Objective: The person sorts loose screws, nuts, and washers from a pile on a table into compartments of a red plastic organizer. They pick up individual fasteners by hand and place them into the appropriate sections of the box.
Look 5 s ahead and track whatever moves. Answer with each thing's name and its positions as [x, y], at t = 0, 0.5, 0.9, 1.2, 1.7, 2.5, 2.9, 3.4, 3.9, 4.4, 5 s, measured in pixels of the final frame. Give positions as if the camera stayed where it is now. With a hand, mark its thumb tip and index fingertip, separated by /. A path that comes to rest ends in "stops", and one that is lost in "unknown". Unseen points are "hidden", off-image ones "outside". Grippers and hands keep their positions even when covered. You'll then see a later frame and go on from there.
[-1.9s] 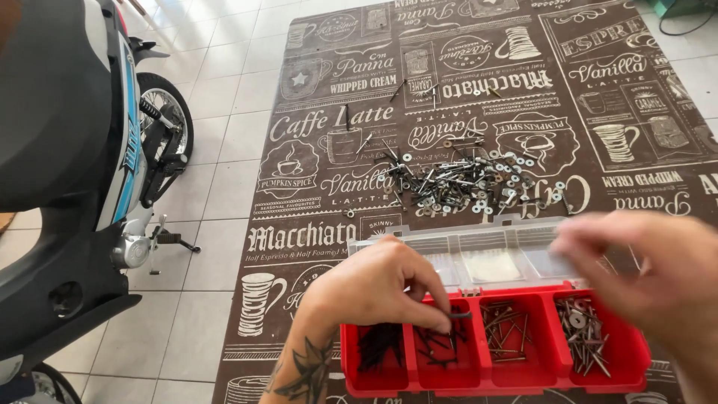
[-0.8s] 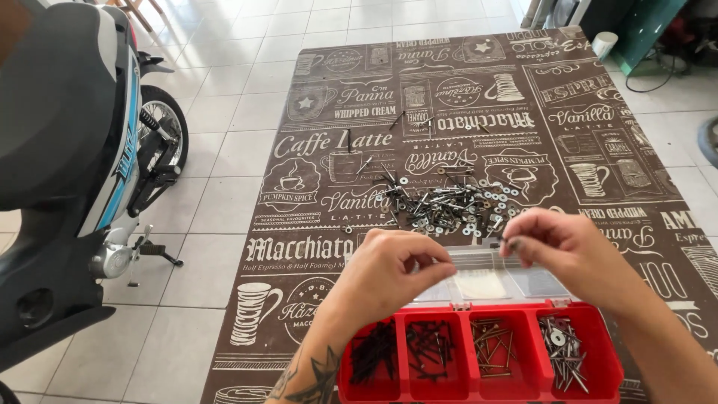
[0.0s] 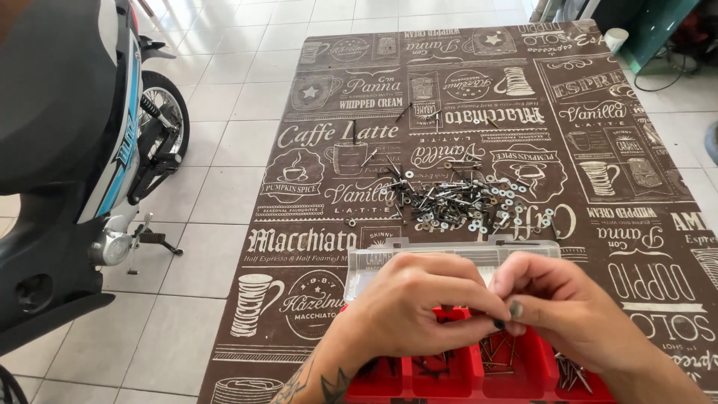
short black screw: [499, 323] [496, 296] [450, 336] hidden hidden hidden hidden hidden hidden hidden hidden
long black screw: [513, 242] [513, 242] [513, 242] [513, 242] [517, 251] [484, 264] [485, 291] [395, 334] hidden hidden hidden
dark screw: [554, 230] [554, 230] [554, 230] [554, 230] [554, 230] [554, 230] [554, 230] [554, 228] [553, 226] [553, 224] [491, 287]
left hand: [498, 316]/[503, 319] [491, 300]/[492, 296] [449, 344]/[448, 329] [450, 283]/[441, 288] [454, 262]/[444, 269] [473, 286]/[471, 279] [473, 292]/[471, 286] [396, 326]/[396, 326] [413, 285]/[422, 284] [390, 210]/[388, 207] [481, 283]/[472, 297]
right hand: [507, 305]/[499, 300] [505, 296]/[503, 284] [577, 216]/[564, 211] [539, 239]/[532, 230] [527, 261]/[527, 260] [504, 274]/[497, 267] [497, 287]/[490, 279] [511, 271]/[501, 252] [601, 199]/[599, 179] [549, 227]/[555, 236] [499, 283]/[489, 281]

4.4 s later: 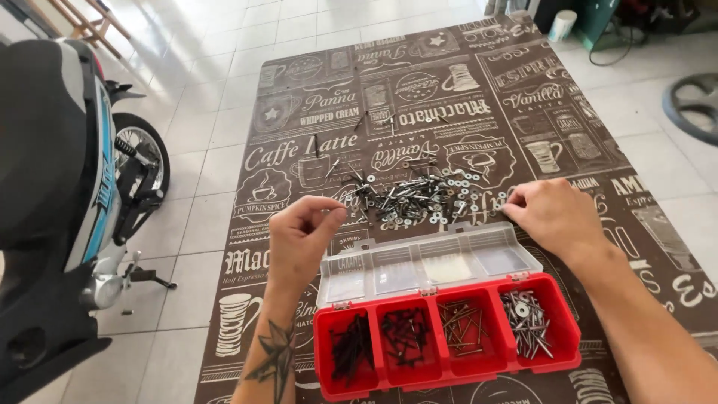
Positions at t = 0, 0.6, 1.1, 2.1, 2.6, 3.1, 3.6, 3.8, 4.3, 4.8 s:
dark screw: [506, 203] [437, 270] [433, 266] [398, 305] hidden hidden hidden hidden hidden hidden
small metal nut: [316, 231] [316, 231] [316, 231] [316, 231] [316, 230] [316, 228] [428, 274] [433, 279] [433, 281] hidden
left hand: [345, 213]/[343, 210] [420, 267]/[415, 281] [414, 267]/[414, 270] [388, 310]/[389, 307] [313, 216]/[312, 214] [320, 228]/[317, 228] [424, 274]/[427, 269] [429, 280]/[431, 276] [429, 280]/[432, 263] [334, 210]/[335, 209]
right hand: [502, 206]/[510, 214] [452, 265]/[443, 265] [451, 264]/[444, 265] [459, 247]/[452, 243] [462, 242]/[454, 239] [456, 246]/[450, 240] [438, 286]/[431, 272] [442, 284]/[440, 277] [477, 286]/[468, 276] [517, 297]/[521, 300]

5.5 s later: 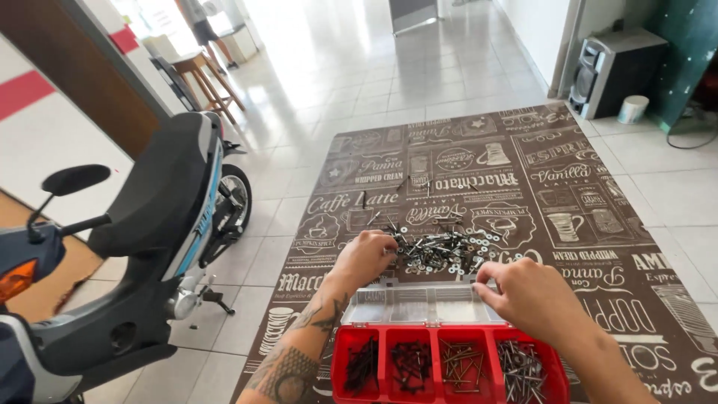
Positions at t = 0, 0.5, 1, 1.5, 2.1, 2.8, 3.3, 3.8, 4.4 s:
short black screw: hidden [398, 243] [417, 273] [434, 298] [429, 306] [407, 331] [411, 342] hidden hidden
left hand: [393, 255]/[396, 250] [393, 248]/[394, 256] [414, 277]/[418, 274] [423, 303]/[426, 300] [418, 306]/[431, 304] [409, 335]/[405, 326] [408, 337]/[400, 334] [396, 252]/[410, 248] [394, 244]/[400, 244]
right hand: [477, 293]/[479, 292] [474, 296]/[476, 297] [450, 299]/[447, 285] [438, 301]/[433, 294] [434, 301]/[430, 304] [465, 299]/[462, 292] [506, 257]/[502, 248] [473, 275]/[477, 270] [476, 277]/[478, 273]

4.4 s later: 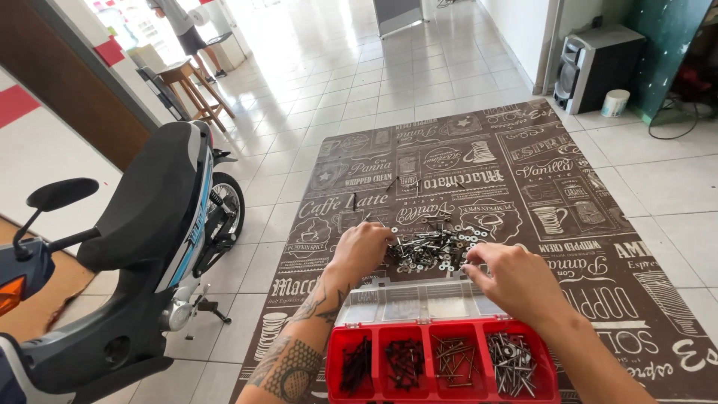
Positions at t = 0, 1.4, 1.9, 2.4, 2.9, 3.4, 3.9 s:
black screw: [394, 240] [448, 265] [420, 288] [420, 296] [411, 292] [414, 303] [393, 331]
left hand: [385, 244]/[392, 245] [441, 268]/[442, 266] [414, 296]/[413, 291] [404, 296]/[410, 291] [394, 285]/[398, 281] [400, 300]/[403, 297] [378, 264]/[378, 261]
right hand: [465, 273]/[468, 269] [450, 278]/[448, 257] [436, 300]/[429, 286] [431, 303]/[430, 295] [426, 296]/[423, 290] [421, 309]/[419, 302] [408, 334]/[400, 326]

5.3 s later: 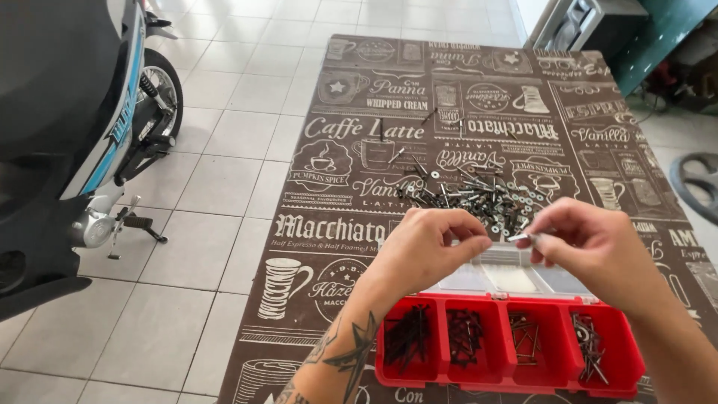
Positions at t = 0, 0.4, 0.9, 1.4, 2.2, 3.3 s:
silver screw: [518, 237] [519, 271] [522, 266] [520, 274] hidden hidden
left hand: [487, 242]/[483, 243] [510, 275]/[505, 273] [514, 269]/[519, 265] [518, 277]/[518, 275] [496, 239]/[486, 246] [478, 208]/[473, 246]
right hand: [533, 243]/[525, 241] [536, 282]/[533, 278] [534, 275]/[521, 273] [538, 272]/[524, 286] [585, 258]/[579, 264] [488, 194]/[492, 196]

